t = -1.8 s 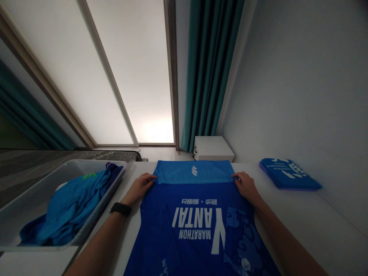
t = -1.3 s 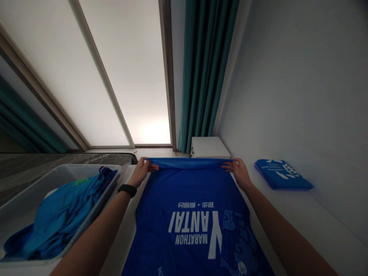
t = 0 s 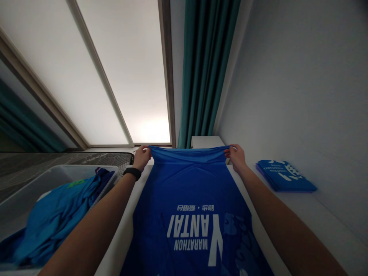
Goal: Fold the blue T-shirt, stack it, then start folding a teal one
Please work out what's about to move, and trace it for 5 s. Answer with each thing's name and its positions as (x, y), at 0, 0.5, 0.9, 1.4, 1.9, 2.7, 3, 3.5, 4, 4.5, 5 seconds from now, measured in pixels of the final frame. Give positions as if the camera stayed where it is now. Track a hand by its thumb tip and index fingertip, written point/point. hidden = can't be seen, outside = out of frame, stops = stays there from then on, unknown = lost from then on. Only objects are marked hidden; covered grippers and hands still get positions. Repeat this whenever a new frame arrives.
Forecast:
left hand: (151, 149)/(150, 149) (153, 148)/(151, 144) (152, 142)/(150, 144) (147, 154)/(147, 156) (145, 179)/(147, 182) (154, 163)/(152, 170) (152, 162)/(151, 167) (152, 166)/(151, 171) stops
right hand: (229, 146)/(229, 146) (224, 146)/(226, 144) (225, 140)/(227, 140) (229, 153)/(231, 154) (238, 181)/(235, 184) (224, 163)/(225, 167) (226, 164)/(227, 168) (226, 170)/(232, 179) (230, 178)/(235, 186) (232, 184)/(236, 188) (235, 184)/(237, 188)

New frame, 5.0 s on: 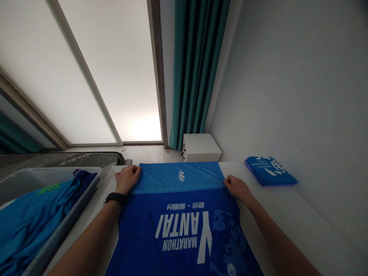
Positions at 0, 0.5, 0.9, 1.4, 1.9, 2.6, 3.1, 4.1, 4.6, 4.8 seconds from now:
left hand: (140, 167)/(139, 171) (135, 173)/(134, 180) (135, 184)/(132, 190) (134, 187)/(130, 192) (131, 195)/(135, 192) (132, 193)/(133, 195) (130, 196)/(133, 194) (132, 192)/(133, 194) (131, 191)/(130, 194) (142, 185)/(145, 177)
right hand: (225, 181)/(227, 185) (223, 178)/(220, 177) (225, 178)/(221, 177) (228, 182)/(227, 183) (228, 187)/(224, 184) (227, 187)/(225, 187) (227, 183)/(227, 184) (226, 181)/(228, 186) (227, 181)/(226, 182) (220, 179)/(216, 176)

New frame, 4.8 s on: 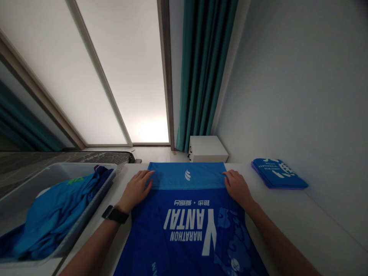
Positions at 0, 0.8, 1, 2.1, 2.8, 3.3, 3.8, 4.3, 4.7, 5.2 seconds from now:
left hand: (152, 180)/(155, 174) (185, 175)/(184, 165) (185, 175)/(184, 165) unknown
right hand: (226, 178)/(222, 175) (202, 170)/(205, 163) (209, 170)/(212, 162) (210, 170)/(213, 163) (223, 166)/(222, 161) (223, 163)/(221, 163) (223, 160)/(221, 159) (220, 164)/(222, 168) (221, 164)/(224, 167) (221, 163)/(225, 167)

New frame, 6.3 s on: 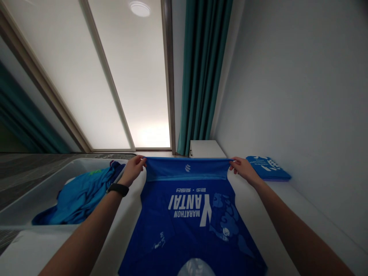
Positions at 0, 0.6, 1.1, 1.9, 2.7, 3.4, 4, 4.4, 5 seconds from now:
blue Yantai Marathon T-shirt: (189, 209) (190, 227) (190, 228) (189, 228) (188, 229) (188, 228) (186, 228) stops
left hand: (147, 159)/(147, 161) (140, 200)/(142, 201) (142, 201)/(142, 199) (143, 203)/(141, 205) (142, 203)/(141, 205) (140, 203)/(139, 203) (139, 193)/(141, 187) (145, 185)/(149, 182) (145, 185)/(146, 184)
right hand: (229, 162)/(228, 163) (239, 199)/(234, 199) (235, 200)/(232, 196) (237, 201)/(233, 198) (214, 193)/(210, 192) (140, 214)/(143, 206) (154, 182)/(155, 184) stops

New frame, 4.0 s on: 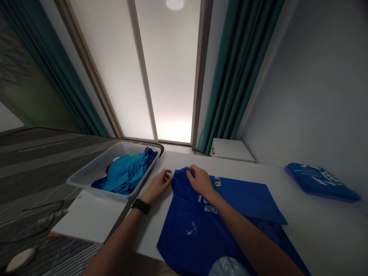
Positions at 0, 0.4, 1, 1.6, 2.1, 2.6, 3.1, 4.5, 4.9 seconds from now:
left hand: (172, 179)/(173, 174) (176, 173)/(179, 170) (176, 173)/(177, 172) (175, 171)/(178, 170) (176, 168)/(178, 168) (178, 170)/(175, 174) (177, 170)/(176, 173) (188, 184)/(187, 173) (187, 184)/(186, 172)
right hand: (188, 171)/(188, 173) (190, 167)/(190, 170) (189, 169)/(189, 171) (176, 189)/(175, 189) (173, 197)/(173, 197) (172, 197)/(173, 196) (172, 196)/(172, 197) (200, 185)/(202, 173) (225, 184)/(225, 174)

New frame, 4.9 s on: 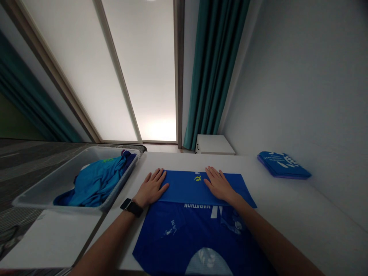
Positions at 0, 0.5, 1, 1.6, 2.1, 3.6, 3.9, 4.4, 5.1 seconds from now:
left hand: (168, 184)/(167, 173) (201, 184)/(203, 172) (257, 211)/(256, 203) (239, 186)/(241, 187) (225, 177)/(229, 177) (229, 187)/(230, 180) (230, 187)/(230, 180) (211, 177)/(212, 172) (158, 169)/(158, 170)
right hand: (205, 179)/(205, 169) (238, 174)/(232, 168) (252, 172)/(246, 168) (252, 174)/(245, 170) (244, 174)/(237, 170) (238, 171)/(237, 171) (240, 172)/(236, 171) (239, 172)/(236, 172) (238, 173)/(236, 175)

